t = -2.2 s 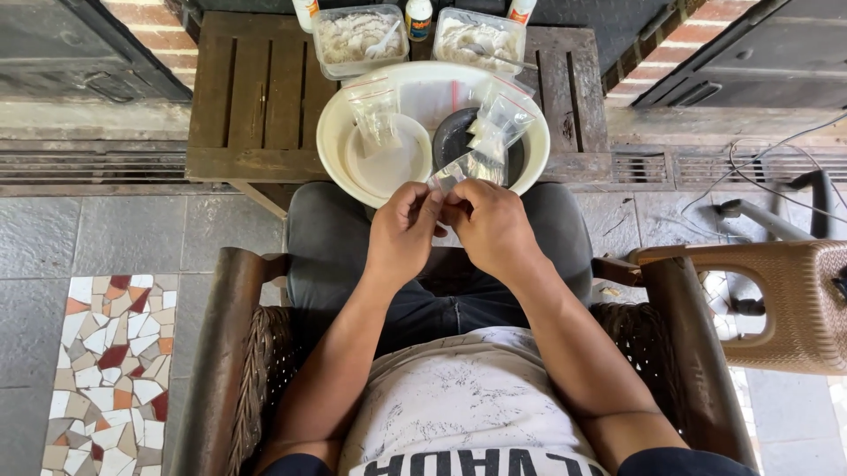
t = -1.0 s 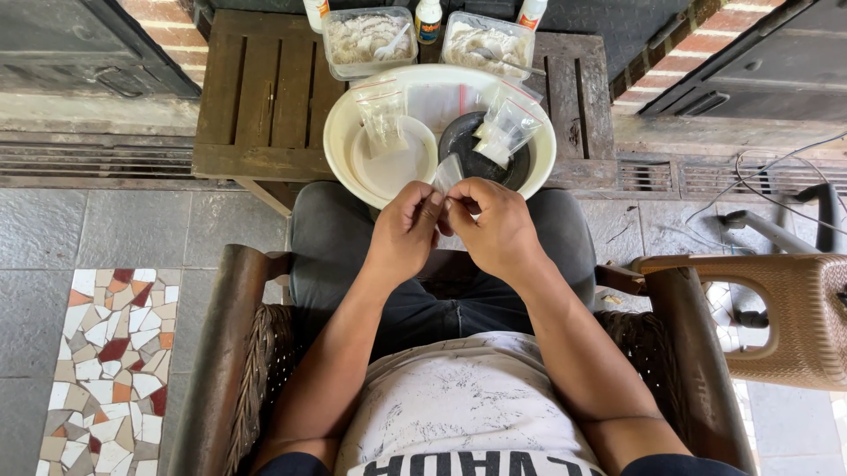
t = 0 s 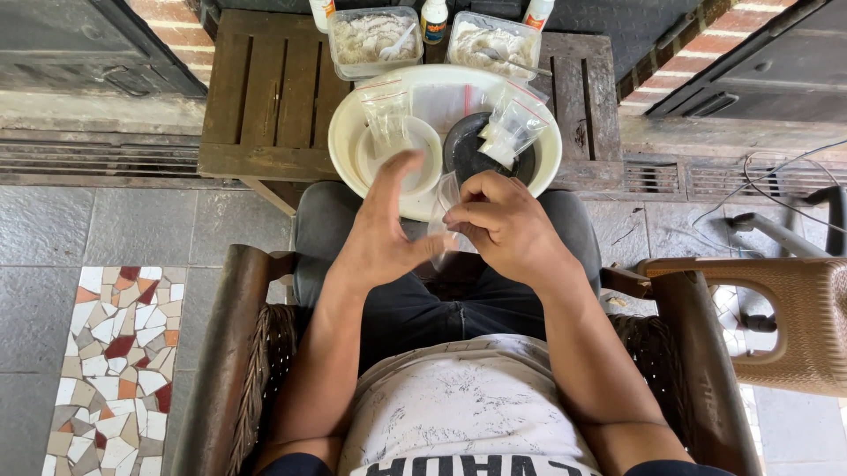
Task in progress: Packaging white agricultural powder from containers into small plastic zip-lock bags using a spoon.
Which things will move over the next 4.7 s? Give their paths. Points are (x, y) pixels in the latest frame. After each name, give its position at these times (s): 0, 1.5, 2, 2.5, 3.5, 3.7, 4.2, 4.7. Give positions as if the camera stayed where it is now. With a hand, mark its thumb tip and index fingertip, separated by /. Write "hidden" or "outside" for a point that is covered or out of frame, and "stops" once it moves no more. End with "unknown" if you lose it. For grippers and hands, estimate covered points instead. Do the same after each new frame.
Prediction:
small clear zip-lock bag: (445, 218) (438, 162) (441, 161) (442, 155) (455, 164) (456, 152) (458, 117) (456, 110)
left hand: (463, 235)/(418, 152) (450, 179)/(437, 139) (458, 184)/(434, 139) (455, 182)/(438, 127) (481, 180)/(465, 125) (467, 168)/(470, 120) (470, 141)/(474, 90) (470, 125)/(464, 86)
right hand: (453, 218)/(450, 222) (515, 181)/(495, 153) unknown

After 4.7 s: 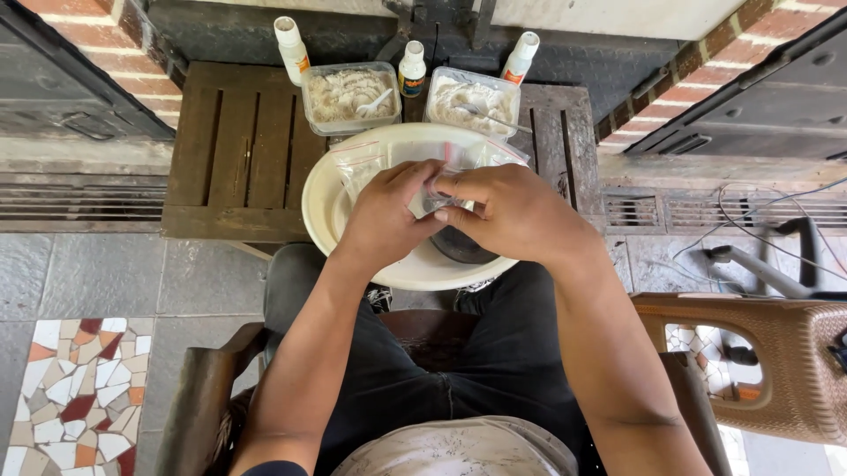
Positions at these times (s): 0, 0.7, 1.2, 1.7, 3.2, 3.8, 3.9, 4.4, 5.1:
small clear zip-lock bag: (434, 196) (440, 142) (435, 135) (441, 135) (447, 131) (440, 132) (440, 132) (441, 134) (442, 139)
metal spoon: (490, 119) (490, 119) (493, 122) (473, 89) (492, 88) (491, 87) (494, 84) (497, 84) (508, 83)
left hand: (449, 206)/(442, 170) (451, 155)/(438, 117) (447, 149)/(431, 113) (454, 149)/(436, 114) (455, 146)/(443, 112) (449, 145)/(434, 111) (448, 145)/(433, 111) (448, 147)/(434, 112) (451, 154)/(435, 123)
right hand: (444, 208)/(423, 176) (520, 132)/(537, 107) (520, 138)/(527, 126) (482, 84)/(476, 84) (512, 80)/(507, 78) (512, 78)/(506, 78) (514, 77)/(508, 78) (518, 76)/(511, 77) (529, 72)/(525, 73)

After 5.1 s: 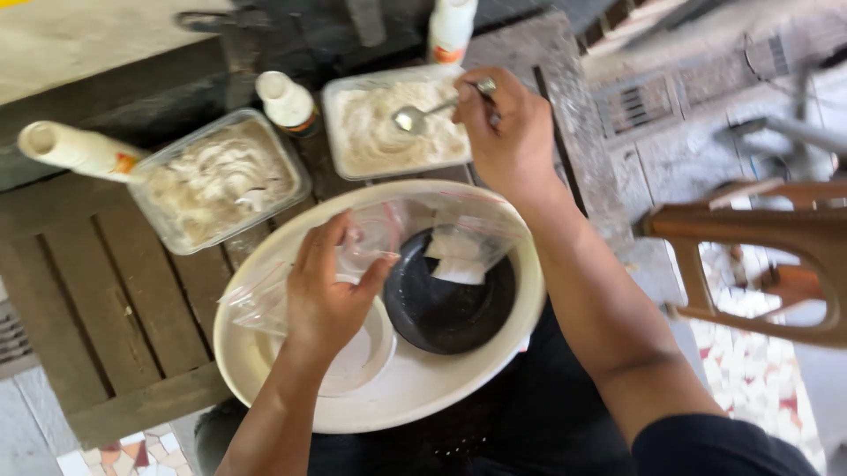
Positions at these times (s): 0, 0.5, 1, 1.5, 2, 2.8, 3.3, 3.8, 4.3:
metal spoon: (438, 108) (467, 117) (469, 129) (477, 146) (455, 174) (412, 221) (452, 110) stops
right hand: (467, 91)/(460, 88) (512, 83)/(494, 88) (523, 91)/(498, 92) (533, 93)/(501, 111) (493, 121)/(472, 140) (426, 205)/(411, 207) (472, 89)/(466, 97) (477, 85)/(474, 92) (470, 89)/(467, 94)

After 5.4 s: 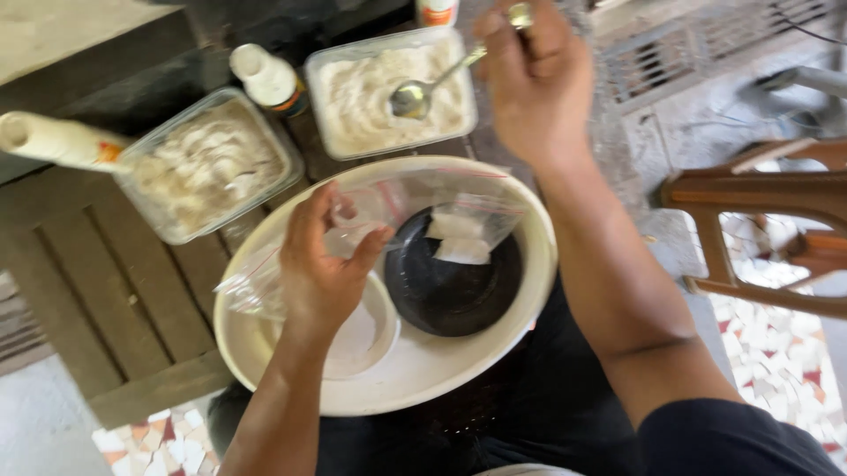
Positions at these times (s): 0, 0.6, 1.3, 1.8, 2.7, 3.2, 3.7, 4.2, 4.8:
small clear zip-lock bag: (357, 225) (364, 221) (558, 208) (454, 204) (336, 225) stops
metal spoon: (450, 73) (369, 187) hidden hidden (352, 109) (365, 100) (367, 103) (399, 86) (383, 138)
left hand: (384, 229)/(334, 185) (383, 228)/(341, 190) (537, 202)/(543, 184) (436, 201)/(437, 189) (309, 226)/(311, 224) stops
right hand: (494, 19)/(485, 40) (385, 160)/(388, 178) (580, 149)/(577, 140) unknown

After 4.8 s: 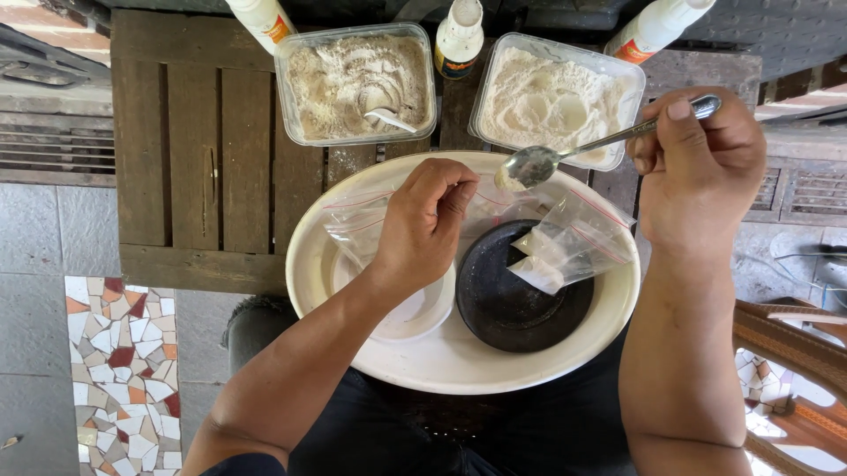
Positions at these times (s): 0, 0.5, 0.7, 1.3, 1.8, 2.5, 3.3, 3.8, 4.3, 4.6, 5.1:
small clear zip-lock bag: (495, 198) (497, 201) (495, 199) (493, 196) (492, 201) (502, 175) (514, 187) (488, 206) stops
metal spoon: (602, 141) (566, 162) (558, 178) (602, 123) (606, 144) stops
left hand: (466, 188)/(473, 186) (467, 188)/(473, 188) (463, 184)/(467, 186) (455, 182)/(460, 189) (456, 181)/(459, 188) (474, 197)/(486, 180) (459, 177)/(471, 189) (513, 229)/(472, 151) (502, 226)/(485, 178) (495, 229)/(486, 176) (513, 238)/(490, 179)
right hand: (676, 100)/(660, 120) (614, 135)/(598, 152) (618, 169)/(590, 180) (635, 140)/(628, 129) (539, 198)/(546, 176) (578, 174)/(592, 177) (572, 190)/(576, 196) (541, 177)/(532, 198) (486, 225)/(480, 213) (481, 244)/(476, 213) (528, 218)/(531, 199)

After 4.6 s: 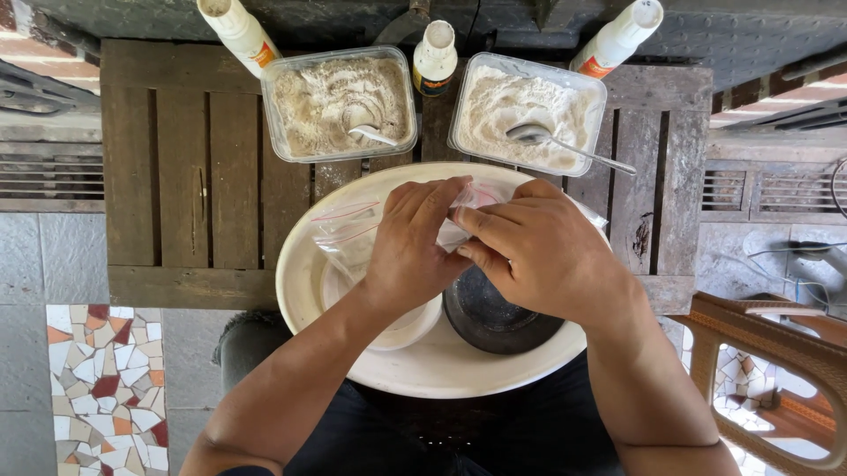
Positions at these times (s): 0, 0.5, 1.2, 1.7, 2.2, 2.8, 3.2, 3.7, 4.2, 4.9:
metal spoon: (569, 148) (569, 148) (571, 130) (580, 118) (572, 122) (582, 116) (575, 119) (565, 123) (562, 121) (599, 114)
left hand: (475, 233)/(464, 183) (493, 240)/(468, 185) (488, 235)/(463, 180) (487, 234)/(459, 176) (489, 236)/(461, 175) (486, 233)/(463, 174) (489, 235)/(462, 166) (489, 236)/(461, 168) (488, 236)/(459, 169) (482, 232)/(460, 170)
right hand: (462, 247)/(457, 218) (504, 219)/(505, 202) (602, 150)/(602, 136) (603, 116)/(590, 122) (602, 113)/(586, 121) (607, 108)/(595, 117) (599, 111)/(588, 120) (591, 112)/(580, 123) (590, 111)/(576, 122) (652, 96)/(619, 112)

